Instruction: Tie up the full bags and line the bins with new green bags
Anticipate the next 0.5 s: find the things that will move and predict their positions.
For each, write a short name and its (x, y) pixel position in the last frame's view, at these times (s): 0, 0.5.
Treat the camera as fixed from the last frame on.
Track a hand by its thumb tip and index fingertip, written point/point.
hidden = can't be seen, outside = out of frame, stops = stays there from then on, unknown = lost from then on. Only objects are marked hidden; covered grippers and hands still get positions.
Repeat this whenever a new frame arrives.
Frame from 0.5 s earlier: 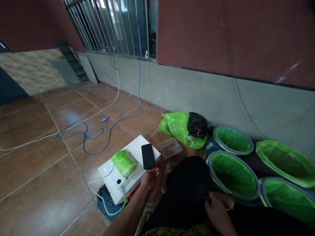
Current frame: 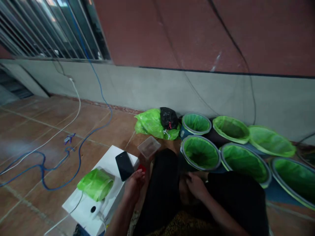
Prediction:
left hand: (143, 173)/(141, 170) (182, 167)/(181, 165)
right hand: (187, 178)/(183, 176) (193, 165)/(191, 167)

